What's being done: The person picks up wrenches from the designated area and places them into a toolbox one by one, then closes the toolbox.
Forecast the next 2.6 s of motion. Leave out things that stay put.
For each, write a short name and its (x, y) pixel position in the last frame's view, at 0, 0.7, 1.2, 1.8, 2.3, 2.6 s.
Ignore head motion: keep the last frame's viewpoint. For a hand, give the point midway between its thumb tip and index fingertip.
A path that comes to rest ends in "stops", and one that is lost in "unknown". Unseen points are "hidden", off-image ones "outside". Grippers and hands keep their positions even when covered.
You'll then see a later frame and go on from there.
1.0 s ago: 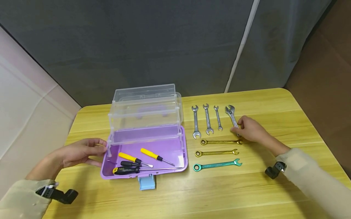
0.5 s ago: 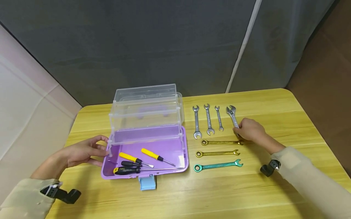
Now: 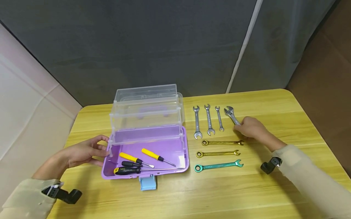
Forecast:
silver adjustable wrench: (234, 119) (237, 113) (237, 114) (234, 107) (230, 98) (223, 92)
right hand: (230, 131) (230, 114) (231, 115) (229, 110) (224, 100) (217, 94)

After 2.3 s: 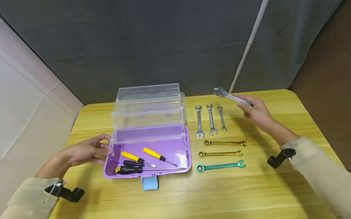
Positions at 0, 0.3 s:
silver adjustable wrench: (233, 98) (226, 92)
right hand: (227, 100) (220, 94)

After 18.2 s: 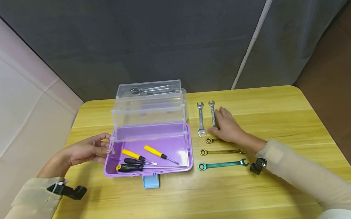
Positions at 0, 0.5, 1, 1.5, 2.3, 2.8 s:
medium silver open-end wrench: (213, 116) (215, 115) (223, 112) (223, 112) (227, 113) (230, 109)

